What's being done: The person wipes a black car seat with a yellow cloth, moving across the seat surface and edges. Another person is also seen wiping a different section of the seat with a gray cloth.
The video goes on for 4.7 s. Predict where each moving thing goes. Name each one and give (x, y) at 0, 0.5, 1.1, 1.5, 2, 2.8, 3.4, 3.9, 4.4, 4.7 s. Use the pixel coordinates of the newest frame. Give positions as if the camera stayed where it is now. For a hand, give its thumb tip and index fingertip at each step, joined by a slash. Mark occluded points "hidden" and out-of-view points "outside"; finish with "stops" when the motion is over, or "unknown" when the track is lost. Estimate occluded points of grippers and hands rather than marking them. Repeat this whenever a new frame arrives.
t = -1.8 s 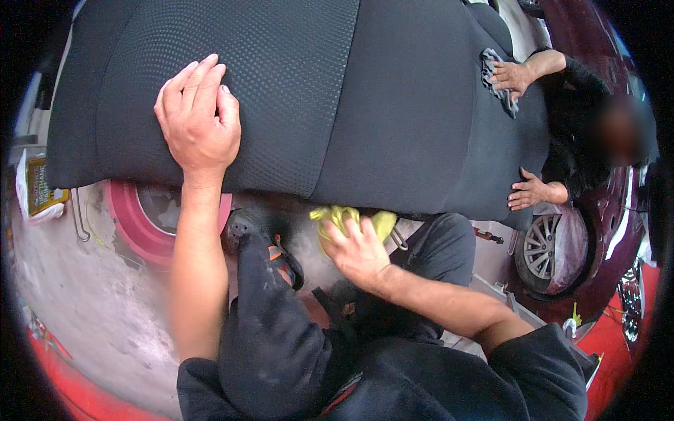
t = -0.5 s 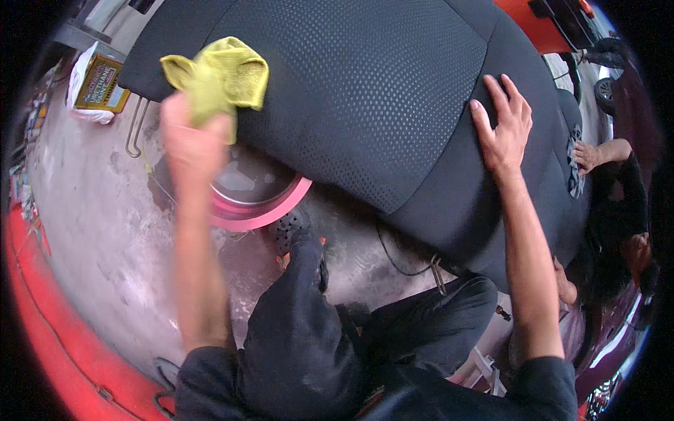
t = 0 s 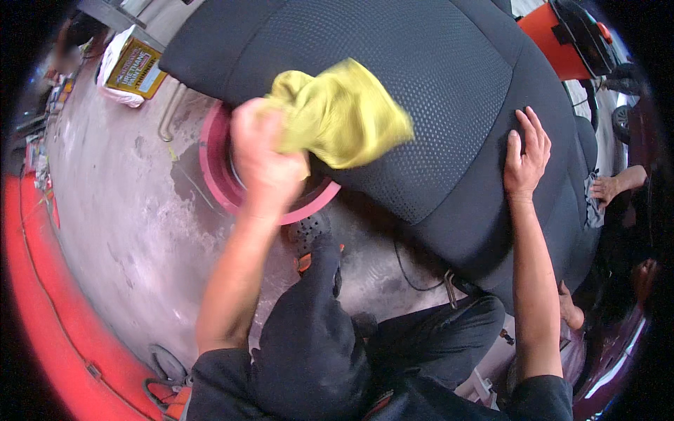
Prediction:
yellow cloth: (335, 116) (281, 120) (428, 143) (447, 126) (332, 17) (515, 74) (517, 55) outside (540, 82) (535, 57)
left hand: (332, 151)/(325, 135) (274, 109)/(261, 99) (445, 207)/(450, 186) (446, 162)/(447, 154) (323, 4)/outside (509, 62)/(521, 58) (530, 51)/(535, 50) outside (529, 113)/(541, 120) (538, 48)/(538, 47)
right hand: (516, 134)/(521, 112) (519, 136)/(523, 115) (515, 145)/(519, 128) (515, 150)/(520, 133) (513, 148)/(519, 136) (511, 159)/(519, 145) (507, 157)/(516, 143) (503, 159)/(515, 145) (502, 156)/(512, 146) (502, 150)/(513, 137)

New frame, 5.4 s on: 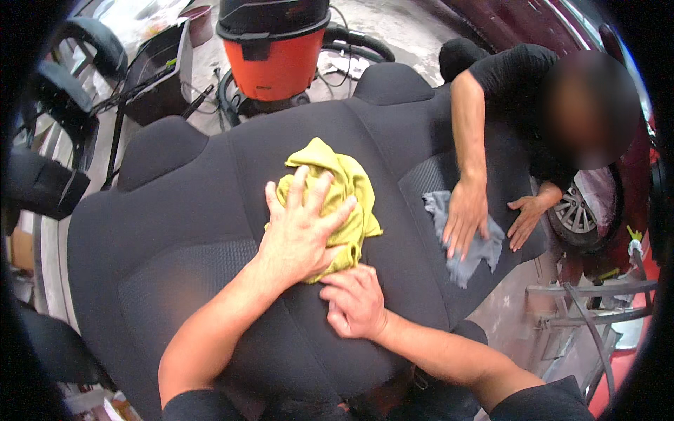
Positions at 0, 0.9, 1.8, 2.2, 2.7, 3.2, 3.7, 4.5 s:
yellow cloth: (335, 200) (348, 174) (306, 132) (291, 349) (315, 357) (352, 148) (312, 273) (235, 134)
left hand: (344, 247)/(351, 201) (346, 178)/(338, 166) (309, 140)/(295, 135) (261, 373)/(269, 317) (352, 382)/(340, 350) (336, 339)/(314, 325) (324, 343)/(306, 330) (337, 352)/(324, 339)
right hand: (333, 308)/(325, 293) (332, 298)/(330, 285) (331, 294)/(332, 285) (334, 291)/(335, 284) (337, 390)/(336, 341) (296, 159)/(303, 129) (318, 317)/(294, 300) (231, 133)/(238, 116)

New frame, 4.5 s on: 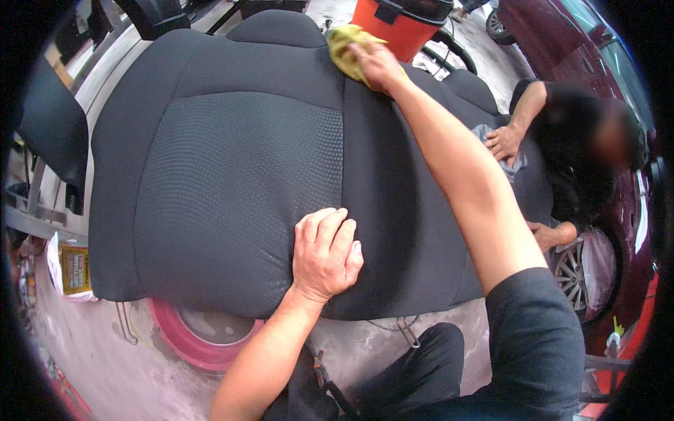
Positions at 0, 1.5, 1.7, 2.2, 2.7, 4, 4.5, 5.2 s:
yellow cloth: (348, 51) (387, 273) (415, 334) (466, 248) (460, 125) (454, 213) (456, 320) (406, 60)
left hand: (357, 244)/(352, 222) (327, 227)/(329, 209) (334, 232)/(336, 215) (344, 201)/(350, 168) (336, 214)/(337, 174) (333, 210)/(341, 173) (329, 211)/(336, 173) (348, 220)/(351, 180)
right hand: (348, 46)/(354, 43) (392, 309)/(389, 292) (444, 335)/(440, 332) (441, 286)/(449, 266) (440, 97)/(436, 84) (444, 218)/(453, 196) (458, 309)/(460, 309) (402, 71)/(404, 62)

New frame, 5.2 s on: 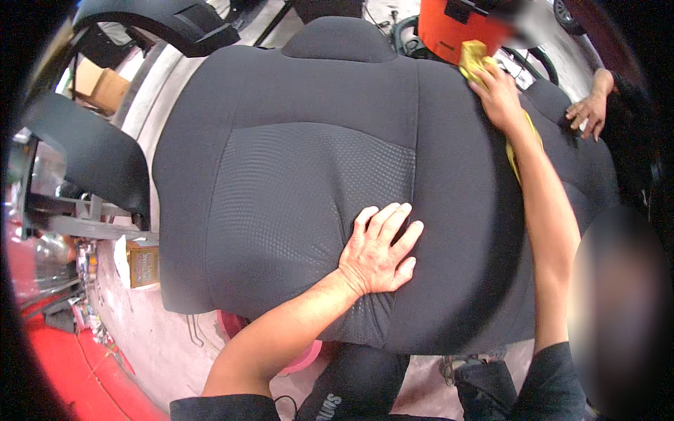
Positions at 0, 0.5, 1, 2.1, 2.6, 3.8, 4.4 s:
yellow cloth: (479, 68) (439, 379) (453, 400) (415, 60) (455, 278) (501, 200) (455, 78)
left hand: (412, 263)/(418, 223) (406, 247)/(415, 216) (375, 220)/(377, 190) (433, 60)/(420, 49) (474, 260)/(466, 241) (494, 221)/(496, 218) (454, 81)/(461, 72)
right hand: (476, 83)/(476, 71) (443, 391)/(443, 384) (458, 410)/(491, 384) (511, 296)/(531, 280) (515, 297)/(534, 279) (509, 300)/(529, 285) (506, 289)/(525, 271)

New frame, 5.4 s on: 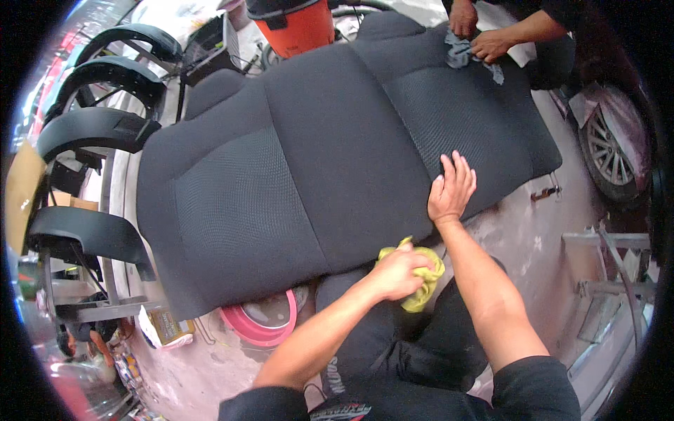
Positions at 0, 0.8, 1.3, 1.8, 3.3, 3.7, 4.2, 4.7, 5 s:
yellow cloth: (419, 274) (431, 176) (403, 72) (411, 46) (516, 130) (518, 95) (522, 114) (481, 152) (417, 43)
left hand: (416, 279)/(429, 267) (450, 210)/(452, 187) (409, 93)/(401, 84) (413, 55)/(409, 43) (506, 140)/(515, 133) (509, 102)/(517, 94) (508, 122)/(518, 119) (484, 183)/(491, 170) (422, 55)/(418, 46)
right hand: (439, 178)/(446, 156) (475, 143)/(486, 121) (487, 143)/(490, 123) (491, 146)/(494, 128) (503, 160)/(510, 146) (503, 165)/(508, 151) (504, 164)/(511, 150) (505, 156)/(507, 156) (502, 155)/(503, 153)

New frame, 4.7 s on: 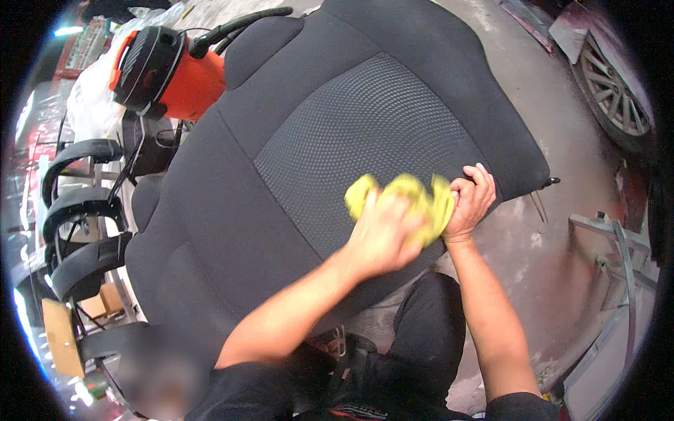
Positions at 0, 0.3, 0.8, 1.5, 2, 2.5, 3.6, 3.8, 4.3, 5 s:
yellow cloth: (409, 202) (282, 68) (297, 137) (342, 262) (354, 310) (208, 154) outside outside hidden hidden
left hand: (416, 249)/(425, 227) (296, 81)/(287, 70) (296, 159)/(293, 145) (345, 287)/(354, 275) (373, 329)/(384, 313) (208, 166)/(198, 151) outside outside unknown
right hand: (451, 189)/(456, 183) (444, 190)/(448, 185) (466, 183)/(467, 178) (463, 173)/(464, 165) (427, 150)/(457, 122) (458, 154)/(472, 129) outside unknown

